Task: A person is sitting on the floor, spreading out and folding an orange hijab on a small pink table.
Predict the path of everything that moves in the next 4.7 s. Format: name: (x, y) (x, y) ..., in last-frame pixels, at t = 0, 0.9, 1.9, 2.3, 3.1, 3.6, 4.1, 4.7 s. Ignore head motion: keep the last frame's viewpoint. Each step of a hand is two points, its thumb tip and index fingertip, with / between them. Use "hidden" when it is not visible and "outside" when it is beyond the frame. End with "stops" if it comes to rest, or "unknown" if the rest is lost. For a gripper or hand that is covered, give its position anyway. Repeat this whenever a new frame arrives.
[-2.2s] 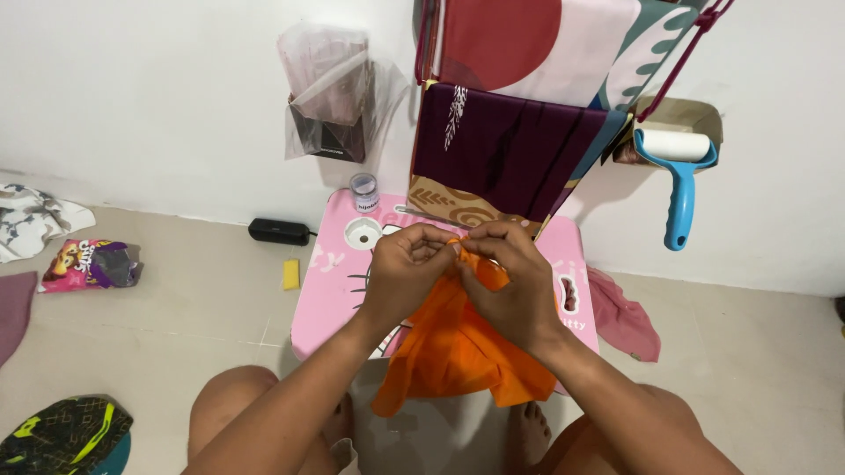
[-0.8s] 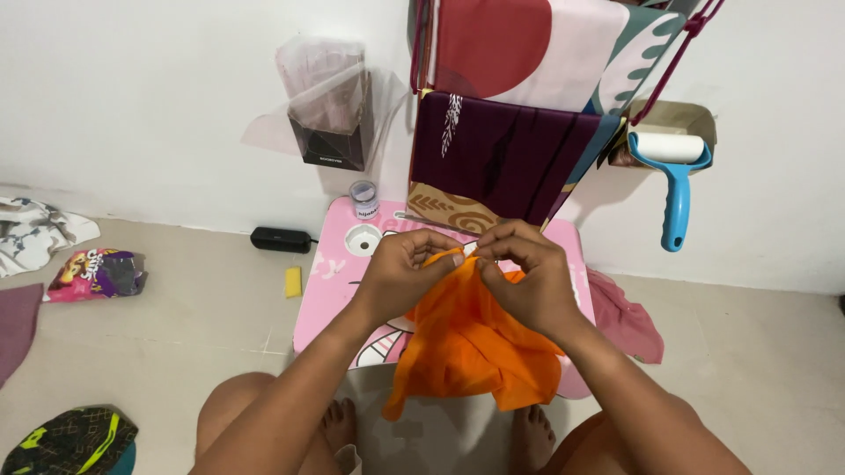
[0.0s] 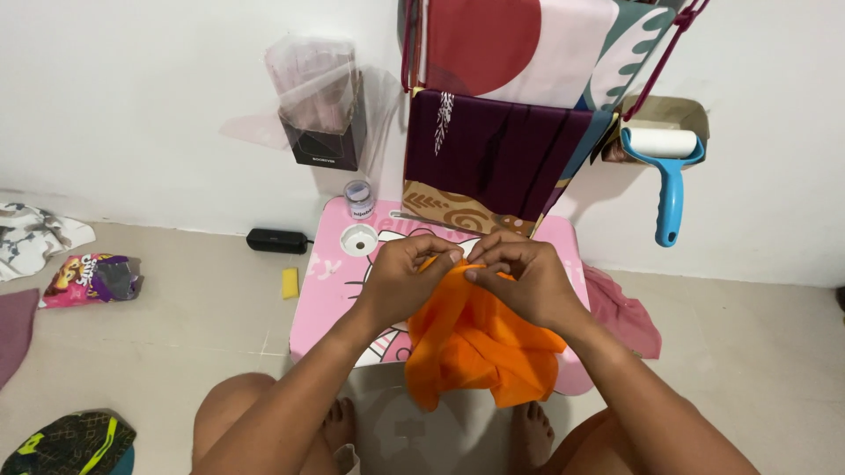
left hand: (456, 259)/(462, 253) (464, 278)/(471, 260) (455, 270)/(471, 273) (460, 267)/(472, 263) (468, 271)/(473, 264) (467, 270)/(480, 272) (468, 264)/(479, 266) (461, 262)/(475, 263)
right hand: (472, 278)/(472, 270) (477, 266)/(478, 258) (482, 262)/(480, 253) (480, 263)/(479, 256) (479, 262)/(478, 248) (488, 255)/(490, 230) (486, 262)/(486, 248) (480, 258)/(481, 249)

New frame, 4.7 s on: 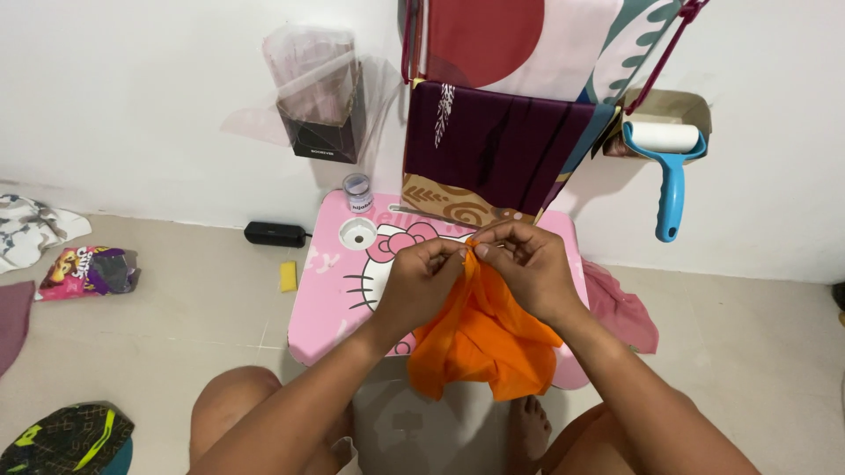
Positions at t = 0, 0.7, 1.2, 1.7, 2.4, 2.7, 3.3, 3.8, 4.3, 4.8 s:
orange hijab: (483, 332) (478, 335) (484, 331) (485, 332) (486, 330) (487, 329) (490, 330) (494, 324) (562, 321) (517, 293)
left hand: (460, 258)/(474, 259) (458, 257)/(470, 255) (472, 267)/(472, 260) (469, 268)/(474, 263) (481, 282)/(477, 262) (470, 274)/(474, 262) (465, 269)/(471, 265) (472, 276)/(474, 292) (427, 301)/(404, 320) (354, 248)/(340, 263)
right hand: (479, 254)/(480, 245) (464, 264)/(469, 246) (495, 250)/(496, 236) (501, 259)/(493, 241) (512, 256)/(502, 245) (514, 257)/(505, 245) (514, 268)/(508, 255) (552, 250)/(556, 239) (767, 216)/(790, 208) (770, 202)/(791, 192)

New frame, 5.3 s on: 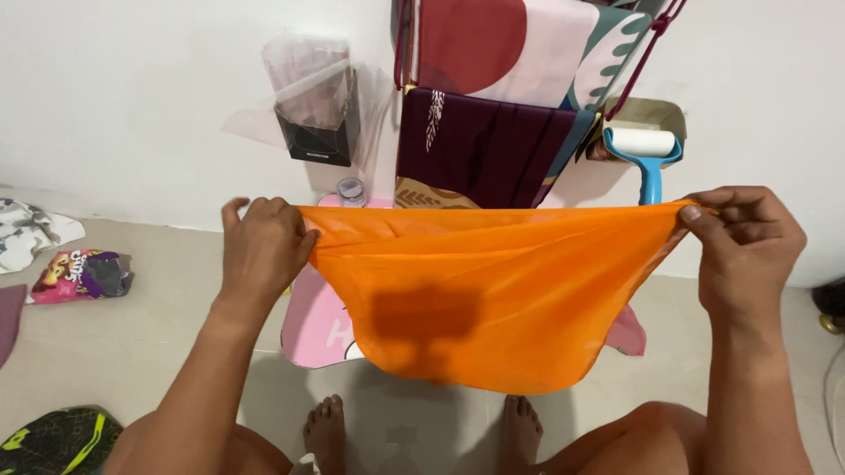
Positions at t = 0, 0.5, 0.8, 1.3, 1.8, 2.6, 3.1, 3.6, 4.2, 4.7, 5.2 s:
orange hijab: (482, 288) (479, 299) (483, 300) (517, 300) (528, 299) (525, 296) (468, 295) (449, 295) (445, 291) (453, 293) (452, 293)
left hand: (310, 235)/(298, 240) (301, 235)/(287, 222) (304, 248)/(307, 244) (353, 291)/(360, 284) (390, 309)/(401, 306) (364, 278)/(364, 264) (270, 220)/(265, 212) (248, 228)/(245, 217) (236, 220)/(233, 217) (229, 215)/(236, 206) (223, 207)/(226, 197)
right hand: (690, 208)/(710, 199) (676, 219)/(694, 209) (666, 221)/(685, 212) (704, 199)/(728, 193) (711, 198)/(741, 193) (738, 207)/(752, 199) (672, 237)/(675, 221) (661, 227)/(662, 221) (661, 226)/(666, 214) (668, 224)/(666, 215) (661, 227)/(665, 209)

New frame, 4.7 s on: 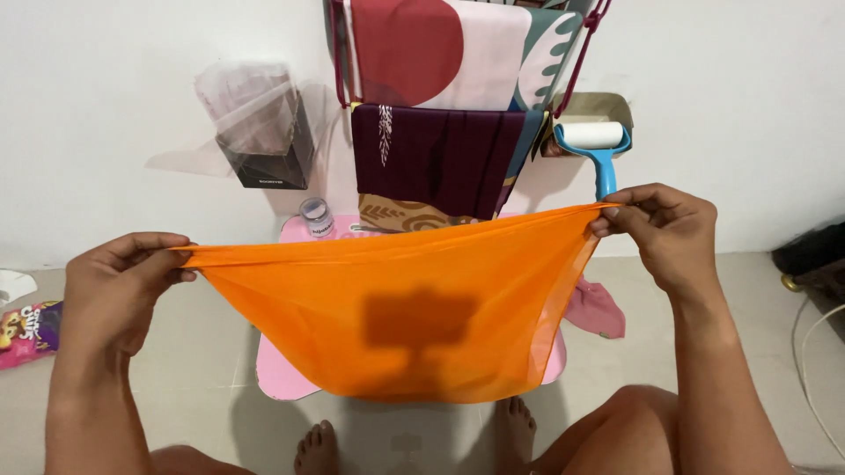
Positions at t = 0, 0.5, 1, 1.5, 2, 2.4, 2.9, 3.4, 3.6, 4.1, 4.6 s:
left hand: (175, 256)/(181, 246) (167, 249)/(169, 238) (163, 247)/(165, 237) (164, 248)/(168, 237) (181, 257)/(182, 241) (170, 254)/(172, 237) (106, 266)/(97, 247) (184, 273)/(185, 271) (200, 266)/(201, 268) (206, 256)/(214, 242) (190, 263)/(202, 266)
right hand: (613, 211)/(611, 203) (607, 215)/(608, 197) (605, 225)/(624, 228) (603, 226)/(614, 204) (610, 228)/(622, 226) (661, 216)/(666, 208) (670, 223)/(677, 208) (644, 210)/(648, 207) (641, 211)/(648, 205) (638, 213)/(643, 206) (652, 207)/(656, 200)

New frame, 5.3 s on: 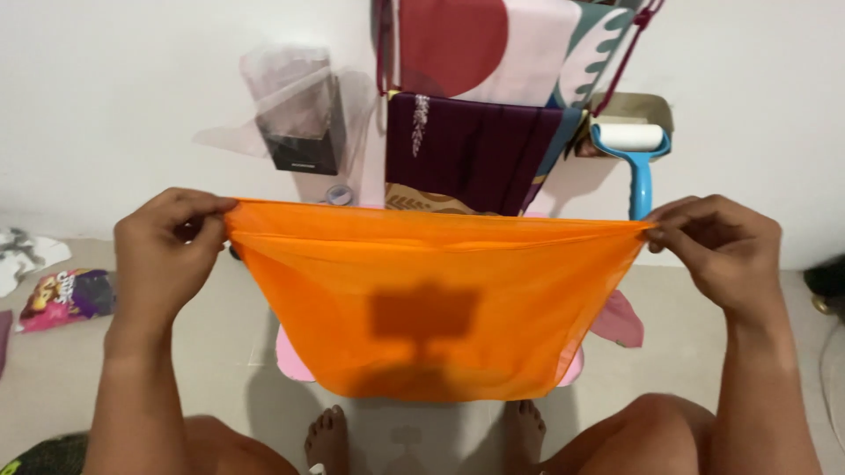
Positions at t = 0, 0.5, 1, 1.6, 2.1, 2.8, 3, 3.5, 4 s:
orange hijab: (433, 297) (432, 299) (434, 300) (432, 298) (424, 325) stops
left hand: (216, 223)/(230, 205) (217, 221)/(231, 208) (208, 216)/(222, 200) (224, 220)/(238, 206) (297, 272)/(311, 265) (301, 280)/(313, 277) (301, 279)/(313, 276) stops
right hand: (657, 237)/(671, 232) (653, 240)/(653, 222) (644, 245)/(642, 236) (625, 239)/(618, 234) (551, 290)/(543, 289) (536, 305)/(538, 295) (540, 303)/(539, 296) (545, 295)/(541, 290) (545, 292)/(538, 291)

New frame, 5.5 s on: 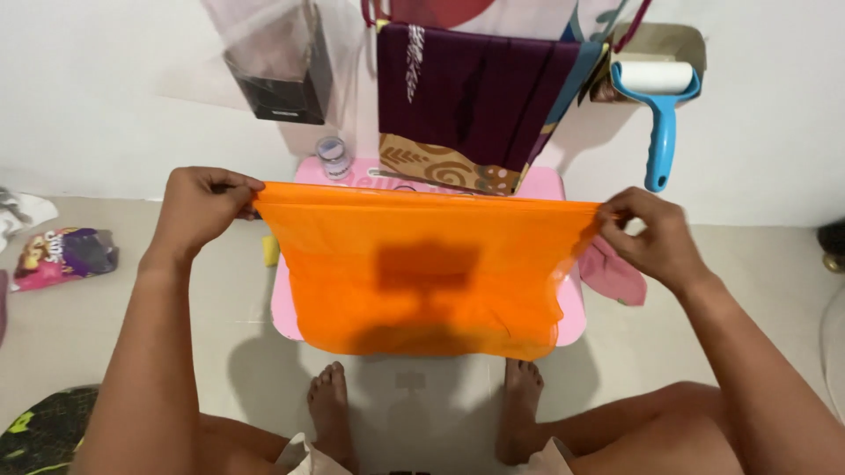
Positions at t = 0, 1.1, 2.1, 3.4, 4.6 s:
orange hijab: (425, 270) (460, 274) (460, 288) (466, 317) (440, 250)
left hand: (242, 195)/(258, 190) (185, 234)/(178, 230) (190, 217)/(166, 215) (2, 198)/outside (165, 141)/(156, 129)
right hand: (606, 221)/(604, 215) (748, 185)/(764, 176) (748, 199)/(759, 185) outside (755, 162)/(747, 159)

